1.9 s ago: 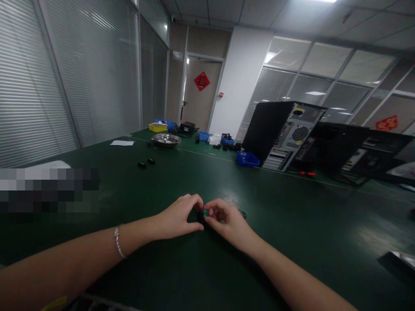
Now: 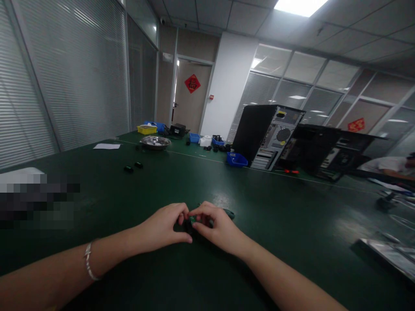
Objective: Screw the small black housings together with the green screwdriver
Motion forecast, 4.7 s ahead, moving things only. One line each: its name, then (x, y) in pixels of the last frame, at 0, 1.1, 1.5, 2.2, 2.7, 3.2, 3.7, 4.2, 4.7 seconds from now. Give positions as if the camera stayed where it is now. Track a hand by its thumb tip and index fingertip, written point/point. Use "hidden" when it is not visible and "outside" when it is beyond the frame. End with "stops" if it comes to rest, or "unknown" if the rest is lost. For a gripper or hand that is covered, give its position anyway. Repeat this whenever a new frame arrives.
left hand: (193, 243)/(187, 224) (191, 239)/(191, 215) (192, 238)/(192, 214) (191, 238)/(192, 211) (191, 238)/(190, 218) (193, 236)/(192, 219) (193, 236)/(193, 218) (186, 225)/(191, 230) (186, 224)/(194, 230)
right hand: (194, 227)/(187, 218) (192, 228)/(185, 220) (192, 229)/(183, 220) (193, 235)/(184, 216) (194, 230)/(184, 222) (194, 229)/(187, 222) (193, 229)/(187, 224) (193, 229)/(187, 224) (216, 198)/(213, 180)

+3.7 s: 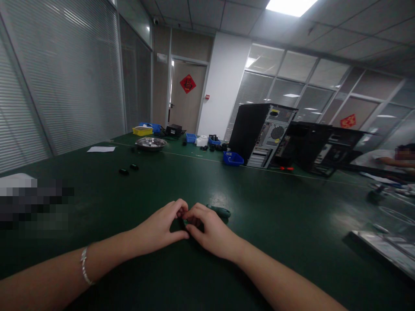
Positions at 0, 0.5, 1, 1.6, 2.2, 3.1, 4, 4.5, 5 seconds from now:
small black housing: (183, 224) (186, 228) (189, 233) (190, 233) (190, 230) (185, 233) (164, 192) (109, 171) hidden
green screwdriver: (217, 211) (217, 211) (217, 211) (217, 211) (214, 209) (234, 191) (225, 195) (223, 195) (220, 198)
left hand: (188, 236)/(189, 218) (182, 226)/(187, 230) (181, 224)/(190, 230) (182, 223)/(189, 229) (182, 226)/(189, 231) (181, 233)/(186, 234) (168, 199)/(170, 187) (118, 175)/(114, 168) (143, 176)/(138, 174)
right hand: (189, 229)/(182, 224) (189, 229)/(182, 224) (210, 198)/(207, 180) (213, 198)/(208, 182) (209, 211)/(207, 206) (227, 186)/(232, 192) (217, 195)/(221, 199) (215, 195)/(219, 199) (212, 202)/(215, 202)

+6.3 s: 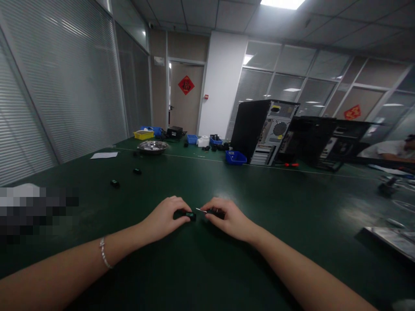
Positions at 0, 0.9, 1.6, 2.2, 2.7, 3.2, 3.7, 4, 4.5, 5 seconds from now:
small black housing: (189, 216) (187, 218) (190, 220) (190, 219) (189, 216) (192, 226) (190, 217) stops
green screwdriver: (215, 213) (214, 220) (213, 221) (214, 219) (216, 216) (216, 214) (216, 218) stops
small green circuit board: (189, 214) (190, 216) (191, 217) (192, 216) (192, 220) (192, 224) (190, 214) stops
left hand: (190, 220)/(194, 215) (189, 220)/(191, 218) (191, 223)/(193, 219) (193, 223)/(194, 220) (194, 220)/(194, 213) (188, 227)/(199, 223) (188, 222)/(191, 217) stops
right hand: (208, 217)/(201, 212) (208, 223)/(199, 218) (206, 223)/(196, 219) (207, 222)/(197, 218) (209, 218)/(200, 213) (210, 218)/(201, 210) (209, 224)/(199, 218) (208, 224)/(197, 216) stops

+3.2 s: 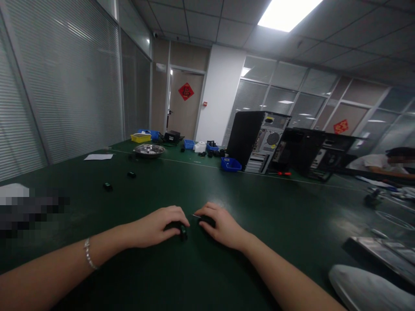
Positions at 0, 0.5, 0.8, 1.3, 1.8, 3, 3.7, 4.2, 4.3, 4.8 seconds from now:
small black housing: (184, 232) (182, 222) (182, 223) (181, 224) (181, 222) (179, 222) (175, 223) (175, 225) (175, 224) (178, 226)
green screwdriver: (208, 221) (208, 226) (207, 226) (205, 225) (205, 225) (209, 221) (204, 230) (202, 230) (201, 228) (204, 230)
small green circuit board: (184, 231) (182, 221) (183, 221) (181, 222) (182, 221) (180, 221) (175, 222) (177, 224) (175, 223) (179, 225)
left hand: (179, 234)/(191, 229) (180, 228)/(183, 224) (180, 228)/(183, 224) (180, 228)/(183, 224) (181, 229)/(183, 224) (181, 235)/(190, 212) (181, 230)/(184, 224) (183, 238)/(184, 224) (180, 238)/(182, 225) (182, 235)/(183, 228)
right hand: (202, 225)/(194, 217) (200, 231)/(191, 225) (200, 232)/(189, 223) (198, 231)/(188, 224) (198, 230)/(187, 222) (201, 225)/(193, 216) (196, 234)/(185, 223) (194, 234)/(185, 225) stops

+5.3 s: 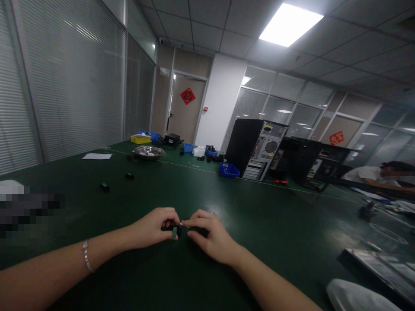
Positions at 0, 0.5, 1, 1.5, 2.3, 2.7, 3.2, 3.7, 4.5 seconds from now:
green screwdriver: (199, 231) (205, 227) (217, 228) (217, 228) (217, 228) (217, 228) (217, 228) (217, 228) hidden
small green circuit board: (174, 232) (180, 251) (180, 251) (188, 236) (184, 230) (183, 234) (183, 234) (183, 235) hidden
left hand: (179, 238)/(180, 230) (173, 239)/(180, 228) (174, 238)/(178, 233) (176, 248)/(180, 234) (184, 257)/(180, 234) (184, 258)/(179, 234) (184, 257)/(180, 233) (185, 254)/(180, 234) (133, 173)/(124, 171)
right hand: (190, 234)/(180, 224) (200, 230)/(191, 221) (178, 263)/(174, 249) (195, 236)/(180, 238) (182, 238)/(179, 229) (182, 242)/(177, 233) (182, 242)/(177, 233) (182, 244)/(179, 231) (191, 233)/(182, 237)

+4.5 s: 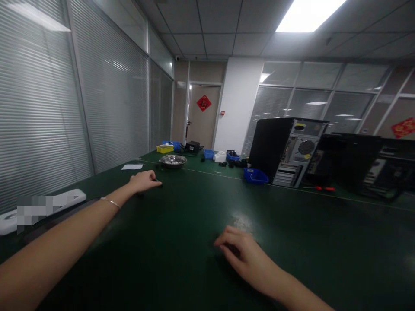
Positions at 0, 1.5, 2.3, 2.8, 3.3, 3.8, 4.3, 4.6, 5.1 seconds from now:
small black housing: hidden (206, 230) (210, 244) stops
green screwdriver: hidden (241, 239) (240, 251) (237, 252) (237, 252) (240, 249) (242, 245) (243, 245) (242, 254)
left hand: (162, 182)/(155, 180) (202, 242)/(211, 229) (211, 251)/(211, 245) (213, 252)/(213, 245) (213, 253)/(214, 246) (211, 259)/(217, 250) (206, 257)/(219, 241) (213, 259)/(214, 235) (211, 251)/(213, 245)
right hand: (224, 247)/(214, 251) (238, 243)/(232, 238) (235, 258)/(225, 251) (234, 258)/(223, 250) (233, 258)/(223, 250) (235, 252)/(225, 245) (235, 250)/(226, 240) (236, 249)/(227, 240) (236, 260)/(228, 253)

